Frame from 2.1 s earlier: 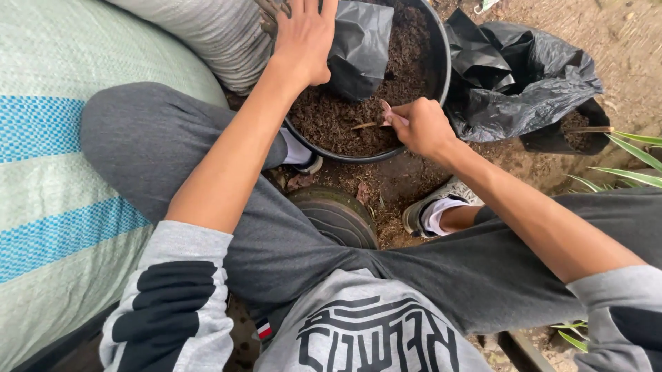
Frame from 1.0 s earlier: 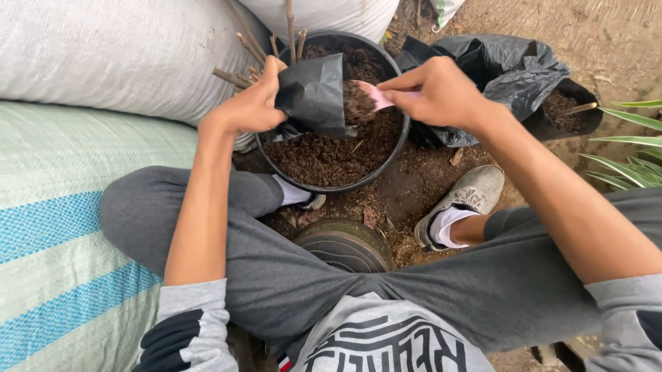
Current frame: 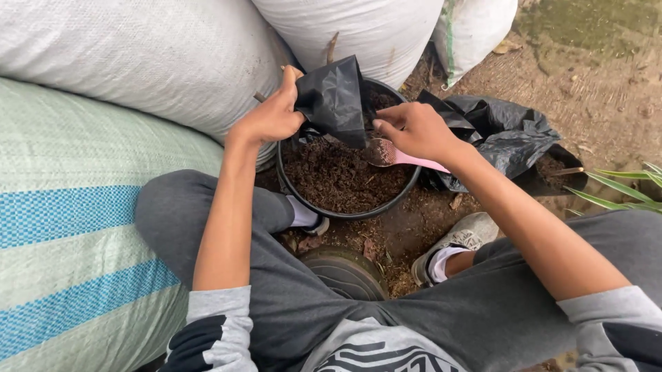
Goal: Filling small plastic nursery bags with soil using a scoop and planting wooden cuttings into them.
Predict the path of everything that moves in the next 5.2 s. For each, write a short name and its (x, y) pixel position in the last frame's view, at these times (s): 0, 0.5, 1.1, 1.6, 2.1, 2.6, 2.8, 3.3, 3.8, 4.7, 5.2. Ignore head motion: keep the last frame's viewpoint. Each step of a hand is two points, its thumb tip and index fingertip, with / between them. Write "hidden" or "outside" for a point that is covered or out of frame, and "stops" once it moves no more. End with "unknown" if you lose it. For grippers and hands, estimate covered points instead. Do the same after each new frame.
pink plastic scoop: (400, 157) (400, 157) (400, 157) (400, 157) (400, 157) (400, 157) (405, 158) (393, 146) (390, 127) (384, 163) (414, 163)
small black nursery bag: (333, 101) (368, 124) (414, 225) (409, 224) (411, 230) (403, 218) (406, 220) (403, 225) stops
left hand: (295, 117)/(305, 90) (354, 152)/(341, 112) (411, 242)/(405, 214) (388, 232)/(378, 221) (395, 240)/(386, 250) (389, 222)/(384, 231) (385, 220)/(377, 224) (384, 217)/(377, 219) (346, 200)/(323, 212) (346, 200)/(319, 212) (412, 252)/(392, 236)
right hand: (374, 124)/(375, 116) (404, 122)/(411, 141) (437, 227)/(449, 237) (429, 213)/(443, 211) (430, 229)/(441, 225) (419, 216)/(434, 217) (428, 172)/(447, 162) (403, 148)/(418, 159) (402, 131)/(415, 149) (394, 165)/(395, 169) (423, 161)/(454, 176)

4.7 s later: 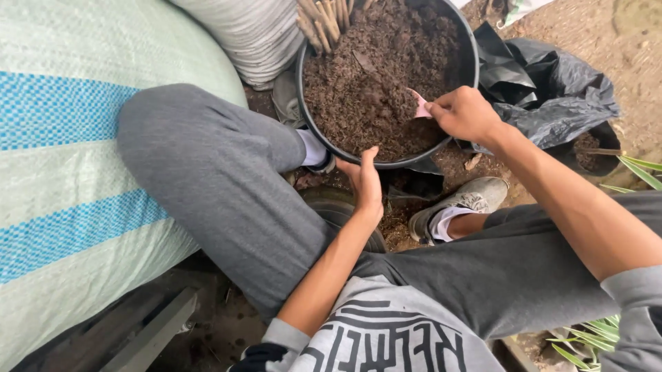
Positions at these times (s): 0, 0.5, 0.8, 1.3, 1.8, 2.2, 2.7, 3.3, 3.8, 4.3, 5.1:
pink plastic scoop: (422, 107) (470, 116) (501, 157) (454, 199) (420, 165) (413, 173) (413, 167) (470, 124) (385, 70) (412, 108) (412, 112)
left hand: (374, 146)/(333, 153) (426, 211)/(404, 190) (414, 203)/(397, 176) (408, 211)/(394, 181) (398, 198)/(392, 170) (402, 194)/(396, 167) (405, 193)/(396, 166) (421, 181)/(395, 161) (397, 173)/(381, 162) (403, 173)/(387, 164) (407, 176)/(399, 177)
right hand: (431, 112)/(429, 117) (478, 116)/(515, 141) (508, 159)/(500, 174) (462, 205)/(462, 211) (434, 183)/(436, 184) (430, 197)/(431, 196) (422, 185)/(423, 184) (482, 131)/(475, 128) (391, 69)/(405, 80) (422, 116)/(431, 118) (416, 113)/(417, 120)

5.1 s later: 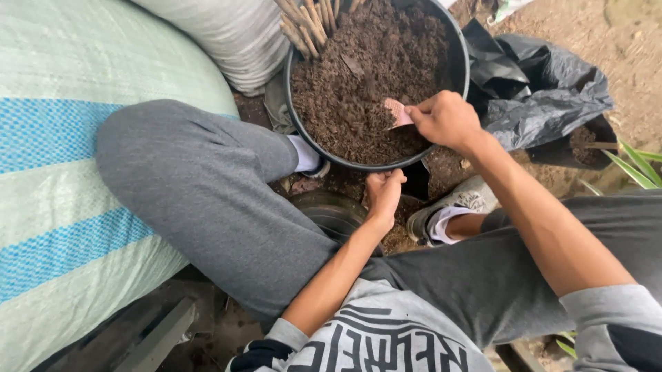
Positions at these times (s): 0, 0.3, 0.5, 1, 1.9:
pink plastic scoop: (403, 115) (424, 112) (457, 121) (459, 192) (470, 165)
left hand: (402, 179)/(394, 180) (412, 178)/(408, 187) (397, 188)/(378, 201) (386, 182)/(377, 185) (393, 177)/(384, 195)
right hand: (408, 116)/(410, 122) (432, 113)/(439, 122) (463, 115)/(502, 133) (468, 190)/(474, 207) (480, 156)/(497, 171)

